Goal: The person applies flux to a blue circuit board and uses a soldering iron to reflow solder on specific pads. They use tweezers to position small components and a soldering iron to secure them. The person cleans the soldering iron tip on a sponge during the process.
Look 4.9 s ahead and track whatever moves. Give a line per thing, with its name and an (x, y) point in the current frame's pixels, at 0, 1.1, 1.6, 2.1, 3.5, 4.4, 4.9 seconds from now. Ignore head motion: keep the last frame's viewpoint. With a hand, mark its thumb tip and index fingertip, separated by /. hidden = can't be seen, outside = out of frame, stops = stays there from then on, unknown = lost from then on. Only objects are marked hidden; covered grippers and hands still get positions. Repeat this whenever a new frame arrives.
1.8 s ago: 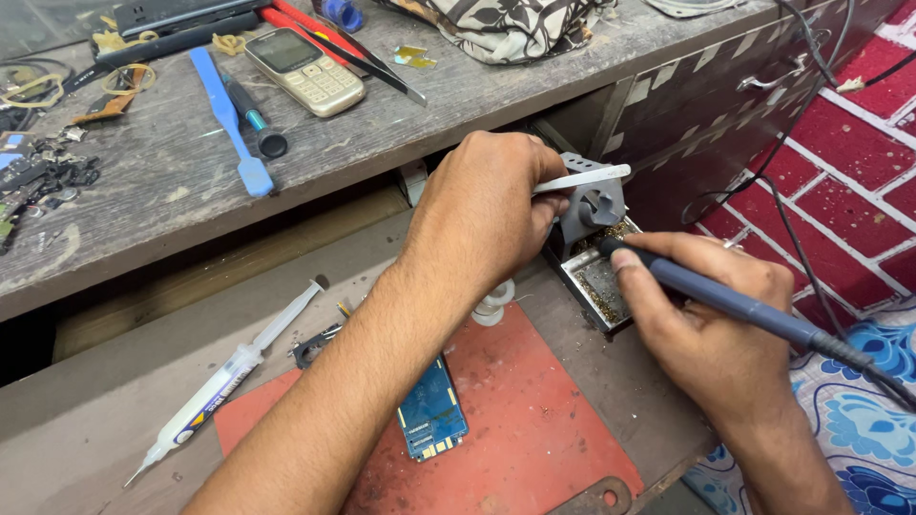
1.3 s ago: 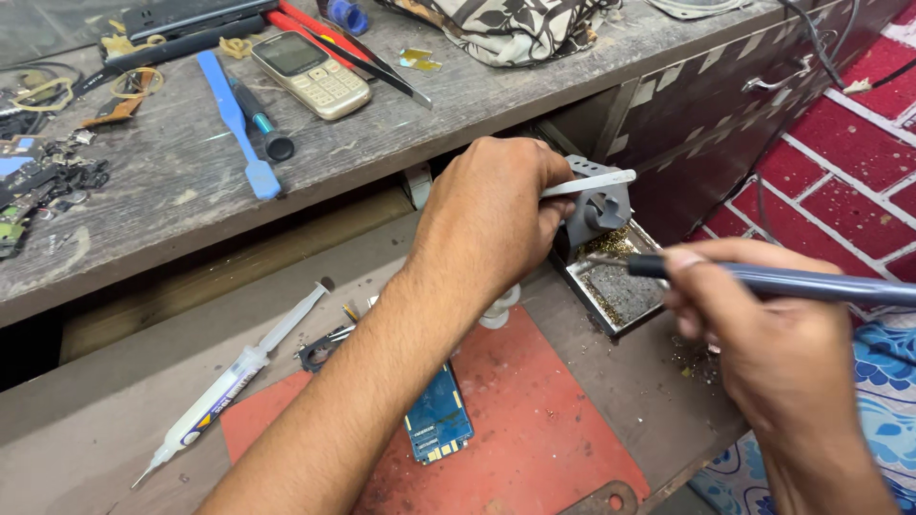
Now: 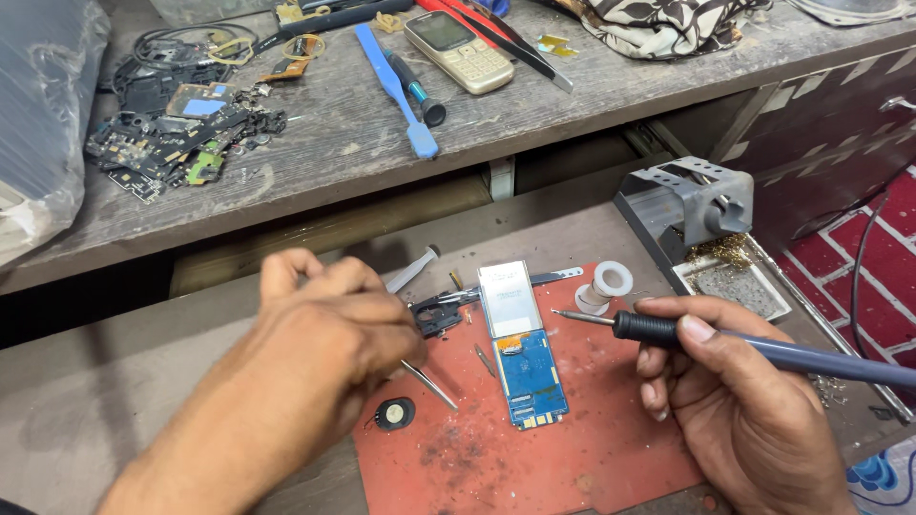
blue-handled soldering iron: (737, 345) (737, 352) (731, 358) (715, 367) (857, 334) (659, 356) (599, 377)
silver tweezers: (422, 378) (379, 333) stops
blue circuit board with attached screen: (524, 358) (524, 358) (524, 358) (524, 358) (572, 289) (542, 375) (543, 391)
small black and gold component: (457, 280) (457, 280) hidden hidden hidden (554, 334) (504, 358)
left hand: (381, 380)/(404, 373) (432, 281)/(444, 269) (421, 279)/(443, 274) (471, 336)/(479, 312) (555, 307)/(571, 238) (508, 385)/(515, 337) (510, 378)/(522, 350)
right hand: (704, 331)/(649, 310) (701, 334)/(645, 314) (691, 340)/(637, 318) (637, 347)/(624, 307) (750, 339)/(820, 275) (579, 345)/(573, 302) (558, 379)/(521, 342)

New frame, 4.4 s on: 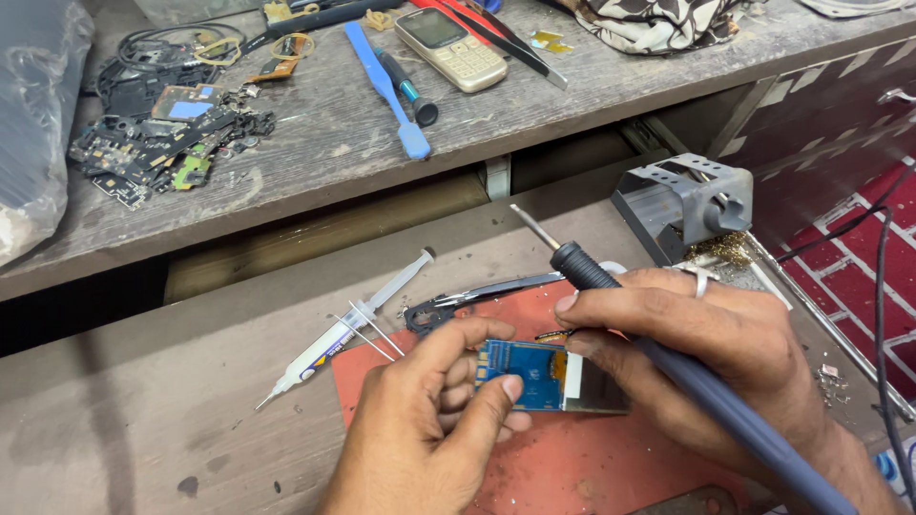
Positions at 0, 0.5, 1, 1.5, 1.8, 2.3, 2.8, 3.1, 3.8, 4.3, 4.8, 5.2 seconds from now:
blue-handled soldering iron: (658, 355) (598, 378) (600, 377) (597, 383) (597, 382) (627, 379) (616, 379) (619, 382) (668, 380) stops
blue circuit board with attached screen: (541, 376) (542, 393) (544, 393) (545, 398) (545, 397) (541, 383) (537, 379) (538, 382) (548, 379) stops
flux syringe: (348, 325) (348, 325) (348, 325) (348, 325) (348, 325) (348, 325) (348, 325) (348, 325) (364, 300) (380, 264) (420, 276) (442, 282)
small black and gold component: (552, 335) (502, 360) (500, 360) (497, 365) (500, 364) (502, 358) (505, 344) (507, 336) stops
left hand: (507, 386)/(513, 337) (509, 379)/(521, 350) (506, 381)/(515, 353) (503, 378)/(508, 346) (507, 382)/(507, 331) (506, 376)/(512, 344) (469, 361)/(505, 330) (454, 358)/(482, 326) (387, 310)/(370, 272) (361, 296)/(351, 270) (418, 287)/(295, 133) (440, 299)/(352, 171)
right hand: (578, 344)/(571, 302) (557, 380)/(519, 343) (560, 377)/(525, 347) (568, 378)/(524, 350) (559, 372)/(527, 348) (577, 379)/(555, 340) (571, 381)/(545, 342) (578, 379)/(558, 341) (608, 357)/(605, 329) (617, 353)/(613, 325) (615, 352)/(610, 321) (612, 358)/(607, 328)

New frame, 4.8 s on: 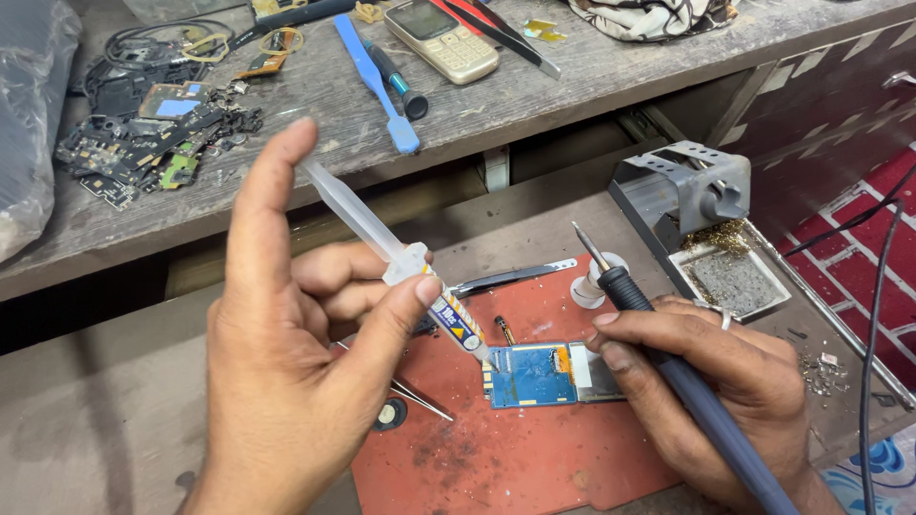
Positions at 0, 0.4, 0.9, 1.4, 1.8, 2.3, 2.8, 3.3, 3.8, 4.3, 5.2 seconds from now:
blue-handled soldering iron: (677, 373) (674, 376) (673, 375) (674, 375) (673, 374) (674, 373) (675, 374) (669, 375) (649, 381) (642, 382) (635, 382)
flux syringe: (415, 272) (438, 278) (451, 282) (431, 273) (460, 278) (443, 272) (446, 276) (445, 281) (443, 282) (453, 286) (451, 287)
left hand: (413, 283)/(284, 129) (436, 295)/(344, 167) (448, 297)/(366, 168) (428, 284)/(332, 155) (457, 291)/(380, 161) (437, 287)/(353, 148) (444, 291)/(367, 158) (442, 294)/(363, 165) (438, 297)/(361, 166) (451, 302)/(375, 170) (449, 301)/(368, 175)
right hand: (614, 345)/(609, 314) (612, 352)/(606, 321) (609, 355)/(603, 321) (610, 354)/(604, 320) (610, 353)/(604, 320) (608, 352)/(604, 319) (611, 353)/(604, 320) (607, 355)/(600, 323) (578, 381)/(583, 331) (574, 381)/(578, 332) (568, 380)/(573, 333)

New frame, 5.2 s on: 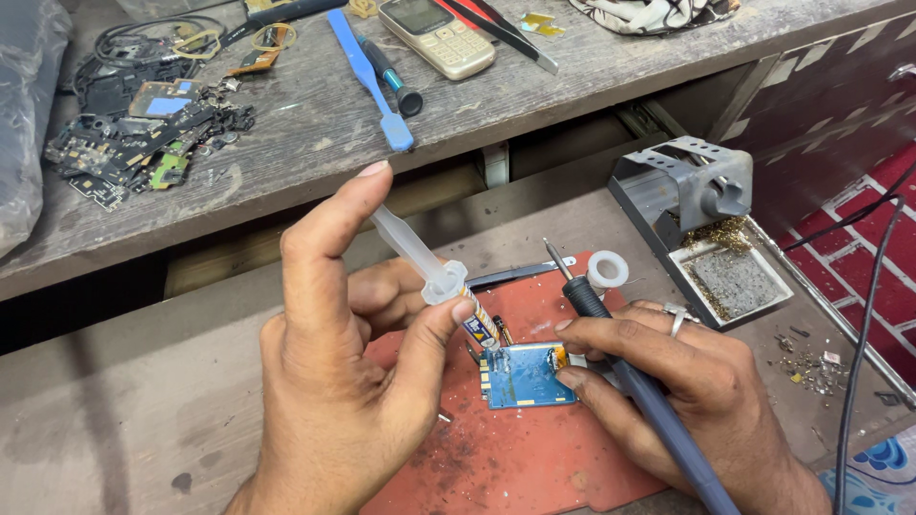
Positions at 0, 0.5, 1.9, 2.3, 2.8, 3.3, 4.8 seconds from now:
blue-handled soldering iron: (635, 381) (636, 381) (633, 378) (640, 377) (637, 380) (632, 380) (600, 392)
flux syringe: (448, 286) (437, 284) (364, 285) (326, 307) stops
small black and gold component: (504, 330) (504, 330) (504, 330) (504, 330) (506, 335) (502, 363) (498, 350)
left hand: (447, 300)/(363, 174) (435, 298)/(346, 175) (320, 331)/(346, 272) (354, 323)/(376, 263) (464, 351)/(505, 332) (456, 378)/(504, 361) (504, 371)/(494, 349)
right hand: (568, 378)/(573, 331) (570, 379)/(572, 329) (565, 380)/(569, 334) (574, 370)/(584, 329) (568, 372)/(578, 331) (572, 373)/(576, 336) (543, 419)/(545, 353)

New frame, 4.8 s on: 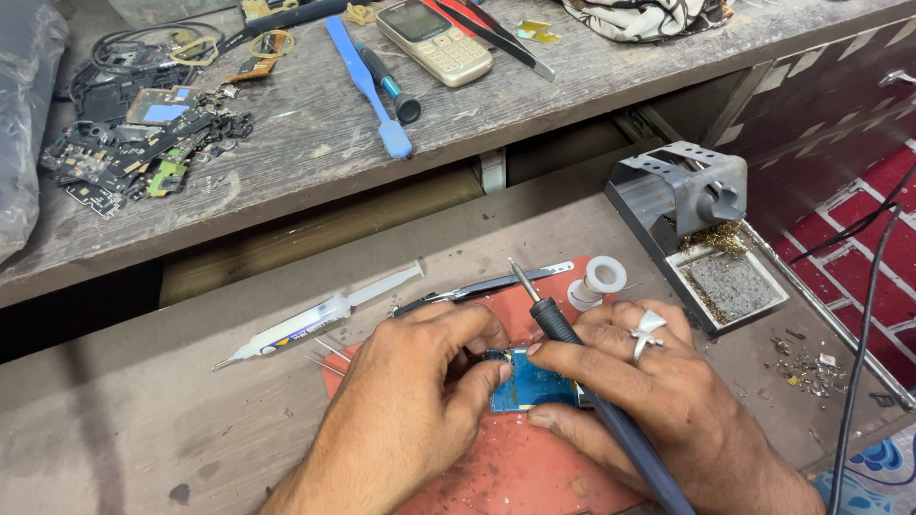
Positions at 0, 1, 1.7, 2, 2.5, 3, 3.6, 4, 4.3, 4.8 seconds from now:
small black and gold component: (497, 355) (491, 362) (498, 367) (507, 373) (506, 373) (505, 372) (497, 370) (494, 369) (505, 372) (494, 371)
left hand: (502, 376)/(493, 353) (497, 373)/(499, 354) (498, 375)/(500, 358) (492, 369)/(500, 356) (489, 361)/(497, 353) (491, 367)/(502, 357) (493, 385)/(502, 367) (496, 384)/(498, 363) (499, 383)/(498, 364) (502, 388)/(501, 364)

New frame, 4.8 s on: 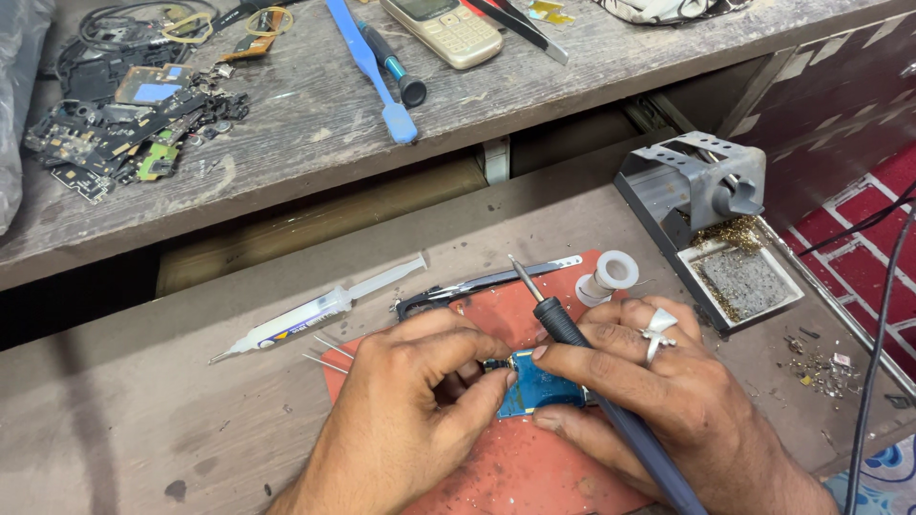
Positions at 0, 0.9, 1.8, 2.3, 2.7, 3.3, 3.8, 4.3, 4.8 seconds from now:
blue-handled soldering iron: (604, 398) (601, 396) (602, 396) (602, 396) (603, 395) (734, 393) (754, 355) (705, 414) (694, 418)
right hand: (550, 427)/(548, 358) (550, 429)/(547, 364) (547, 428)/(545, 362) (549, 428)/(547, 359) (550, 429)/(551, 356) (673, 375)/(648, 330) (732, 310)/(667, 346) (609, 401)/(605, 366) (597, 405)/(595, 365)

